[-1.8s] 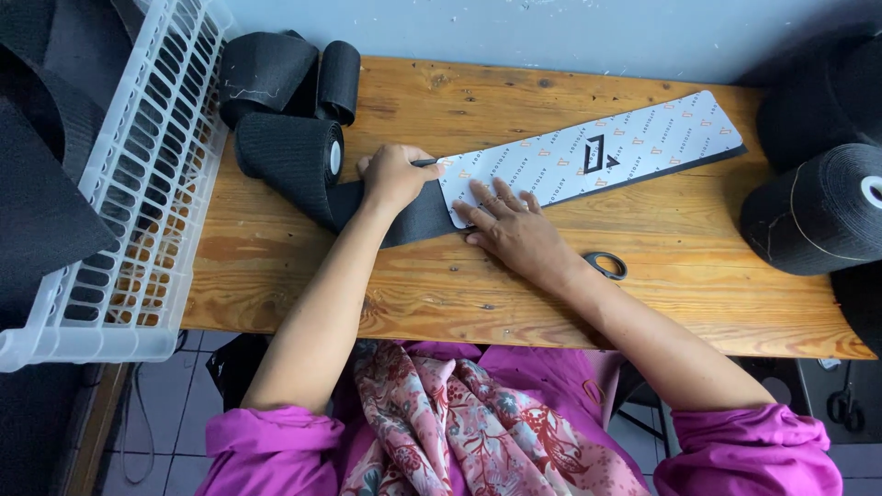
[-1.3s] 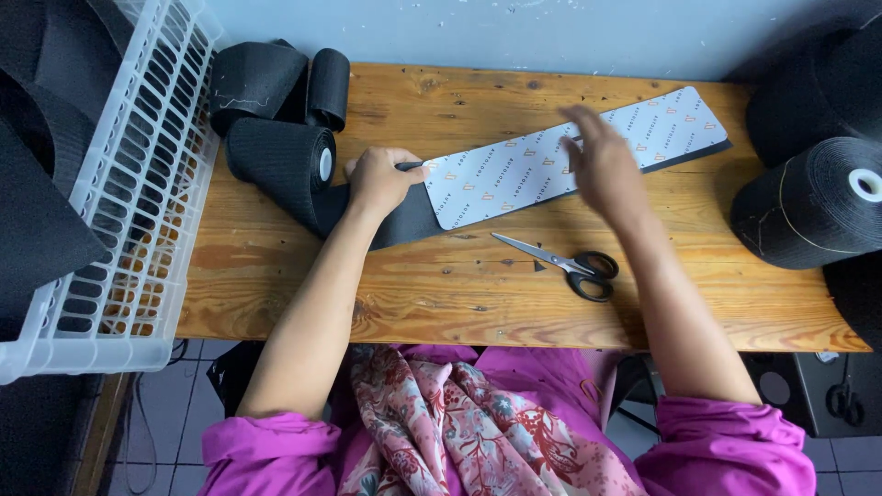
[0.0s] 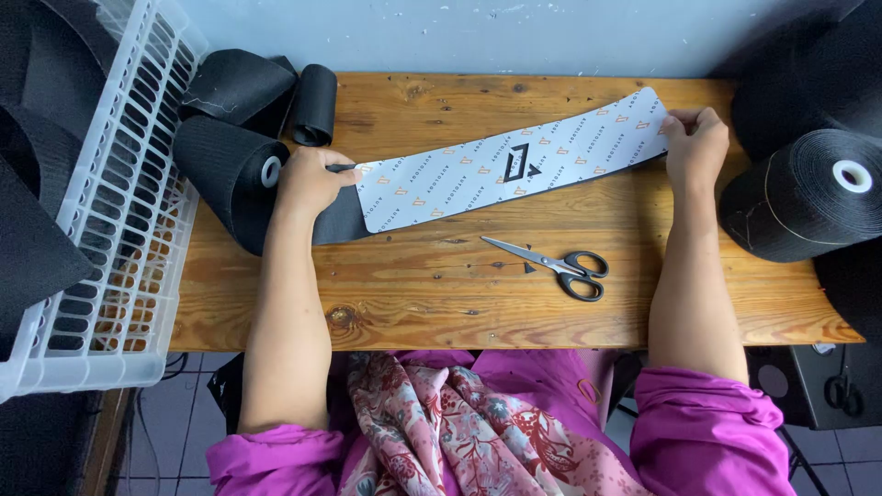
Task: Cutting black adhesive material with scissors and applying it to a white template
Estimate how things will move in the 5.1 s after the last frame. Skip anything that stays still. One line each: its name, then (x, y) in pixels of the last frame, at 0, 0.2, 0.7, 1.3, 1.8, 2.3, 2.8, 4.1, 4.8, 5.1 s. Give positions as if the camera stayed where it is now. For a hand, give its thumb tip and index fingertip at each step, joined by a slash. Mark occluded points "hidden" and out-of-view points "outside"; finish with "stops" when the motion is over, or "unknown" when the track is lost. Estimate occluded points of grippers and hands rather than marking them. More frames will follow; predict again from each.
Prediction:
white printed template: (513, 165) (504, 171) (492, 191) (460, 208) (476, 212) (459, 232) (457, 235) (456, 230) stops
black tape roll with unrolled strip: (234, 168) (228, 171) (215, 190) (210, 200) (205, 195) (202, 206) (202, 206) (205, 218) stops
left hand: (361, 175)/(355, 165) (352, 177)/(346, 168) (327, 199)/(325, 196) (308, 222)/(312, 215) (293, 227)/(293, 215) (278, 250)/(285, 239) (277, 251)/(282, 240) (280, 248)/(276, 242) (284, 251)/(280, 243) (286, 252)/(283, 243)
right hand: (667, 120)/(671, 116) (656, 134)/(661, 129) (645, 147)/(649, 137) (584, 185)/(591, 168) (650, 155)/(664, 137) (619, 174)/(625, 165) stops

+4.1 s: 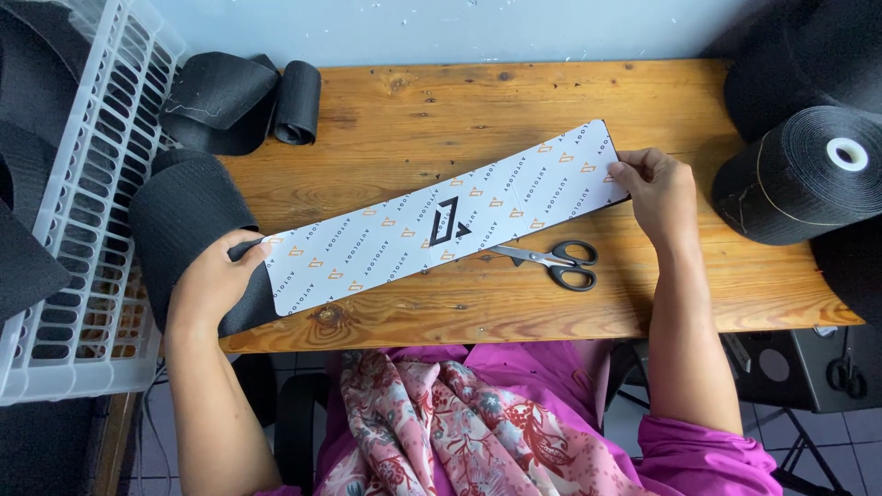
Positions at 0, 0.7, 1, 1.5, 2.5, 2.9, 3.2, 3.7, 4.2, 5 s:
white printed template: (444, 220) (447, 219) (449, 218) (450, 214) (472, 198) (508, 173) (528, 160) (560, 136) (563, 135) (565, 143)
black tape roll with unrolled strip: (189, 218) (193, 218) (193, 218) (193, 217) (204, 212) (216, 192) (221, 183) (240, 172) (242, 178) (237, 182)
left hand: (266, 246)/(264, 239) (271, 248)/(268, 241) (274, 249)/(271, 240) (281, 250)/(278, 240) (310, 234)/(306, 225) (354, 201)/(353, 198) (377, 184)/(375, 182) (408, 166)/(409, 161) (414, 172)/(417, 168) (418, 174)/(421, 169)
right hand: (614, 166)/(615, 158) (618, 163)/(618, 155) (615, 162)/(614, 152) (614, 157)/(617, 147) (631, 136)/(633, 132) (657, 117)/(664, 100) (672, 109)/(677, 92) (463, 248)/(455, 221) (439, 266)/(443, 230) (440, 267)/(440, 229)

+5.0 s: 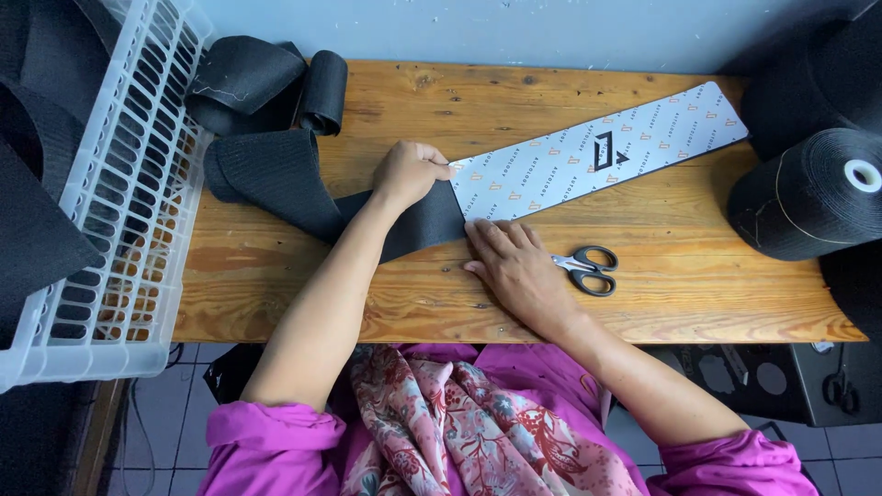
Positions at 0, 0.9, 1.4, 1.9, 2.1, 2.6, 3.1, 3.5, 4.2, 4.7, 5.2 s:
white printed template: (598, 152) (593, 158) (593, 156) (596, 160) (597, 161) (603, 172) (602, 173) (603, 174) (601, 170) (599, 166) (595, 160)
black-handled scissors: (568, 263) (564, 263) (570, 285) (506, 293) (502, 278) (480, 261) (473, 256) (473, 257) (472, 257) (469, 257) (471, 269)
left hand: (447, 174)/(449, 169) (447, 175)/(450, 168) (451, 174)/(450, 173) (454, 177)/(455, 172) (455, 178)/(457, 173) (461, 183)/(462, 176) stops
right hand: (467, 267)/(469, 229) (594, 294)/(595, 266) (594, 323)/(596, 323) (529, 290)/(524, 348) (525, 280)/(517, 331) (503, 272)/(503, 308) (498, 271)/(504, 305) (501, 267)/(507, 306) (504, 269)/(501, 310) (508, 269)/(504, 311) (512, 282)/(516, 324)

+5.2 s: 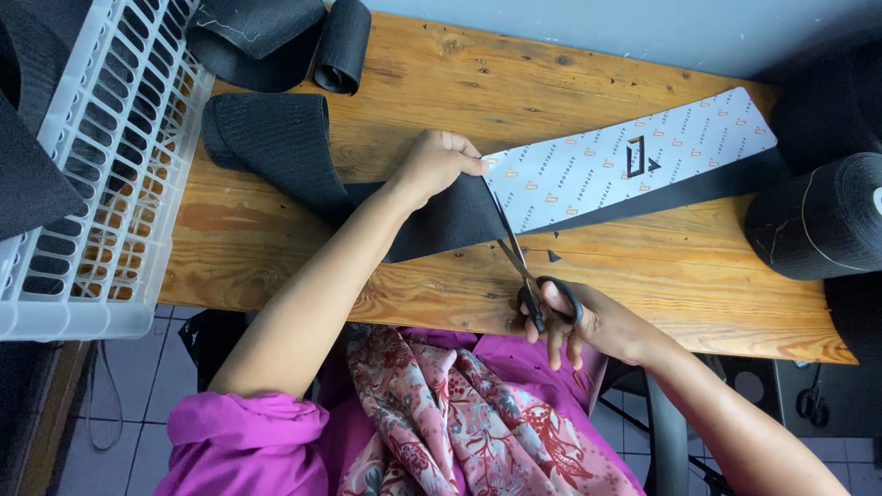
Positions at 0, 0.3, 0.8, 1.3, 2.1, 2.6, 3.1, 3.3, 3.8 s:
white printed template: (630, 158) (630, 159) (631, 158) (630, 164) (625, 169) (621, 161) (591, 148) (574, 146) (570, 144)
black tape roll with unrolled strip: (270, 138) (270, 138) (272, 127) (271, 126) (270, 126) (271, 124) (263, 111) (251, 107) (247, 104)
black-handled scissors: (525, 274) (545, 300) (551, 280) stops
left hand: (488, 169)/(485, 163) (484, 166)/(483, 158) (483, 163)/(484, 156) (475, 165)/(479, 157) (467, 158)/(470, 148) (459, 148)/(464, 142) (427, 138)/(434, 129) (419, 135)/(421, 131) (415, 133)/(416, 130)
right hand: (536, 280)/(530, 322) (575, 324)/(580, 289) (536, 229)/(536, 196) (500, 232)/(496, 193) (481, 223)/(481, 188) (477, 215)/(477, 179) (629, 126)/(640, 95) (741, 122)/(751, 114) (726, 130)/(726, 128)

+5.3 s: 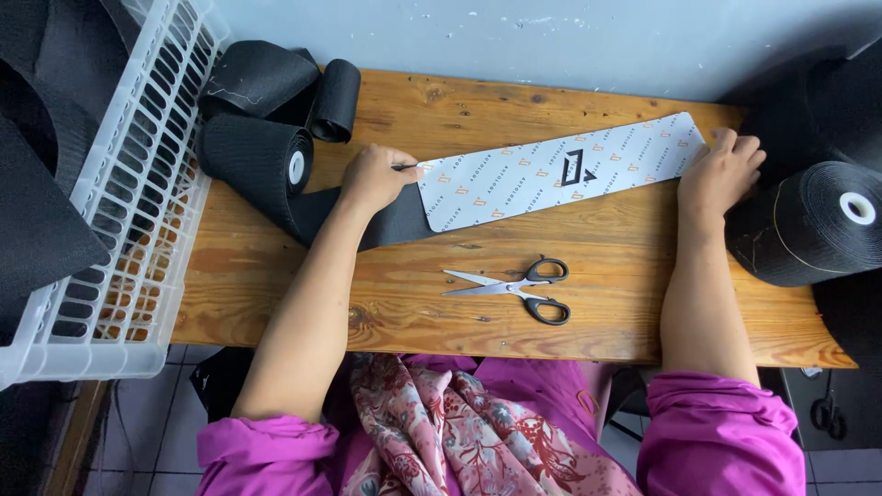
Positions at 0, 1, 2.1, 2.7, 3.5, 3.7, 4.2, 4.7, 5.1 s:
white printed template: (564, 169) (591, 181) (601, 177) (604, 171) (611, 179) (612, 188) (620, 182) (614, 172) (612, 180)
black tape roll with unrolled strip: (255, 160) (259, 160) (264, 160) (267, 154) (273, 151) (275, 159) (279, 155) (275, 143) (280, 155)
black-handled scissors: (511, 287) (511, 287) (540, 286) (572, 307) (550, 272) (558, 273) (574, 285) (556, 266) (565, 267)
left hand: (423, 172)/(418, 167) (444, 184)/(445, 177) (452, 177)/(453, 169) (462, 173)/(460, 170) (468, 173)/(467, 167) (470, 176)/(461, 178) (473, 176)/(473, 169) (470, 165)/(465, 156) (468, 176)/(465, 167)
right hand: (704, 150)/(709, 139) (496, 246)/(479, 214) (568, 304)/(567, 280) (573, 325)/(564, 354) (511, 268)/(501, 306) (508, 265)/(501, 308) (512, 260)/(499, 300) (508, 252)/(495, 289) (510, 258)/(496, 302)

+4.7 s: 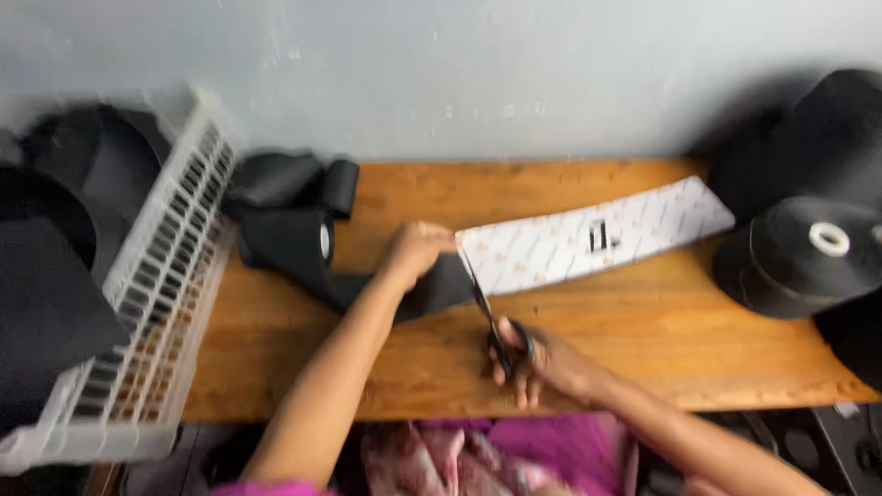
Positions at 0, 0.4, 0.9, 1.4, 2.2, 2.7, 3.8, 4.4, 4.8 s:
right hand: (499, 321)/(494, 360) (501, 328)/(496, 373) (501, 328)/(498, 369) (500, 332)/(500, 368) (501, 345)/(503, 377) (499, 333)/(496, 371) (489, 328)/(489, 360) stops

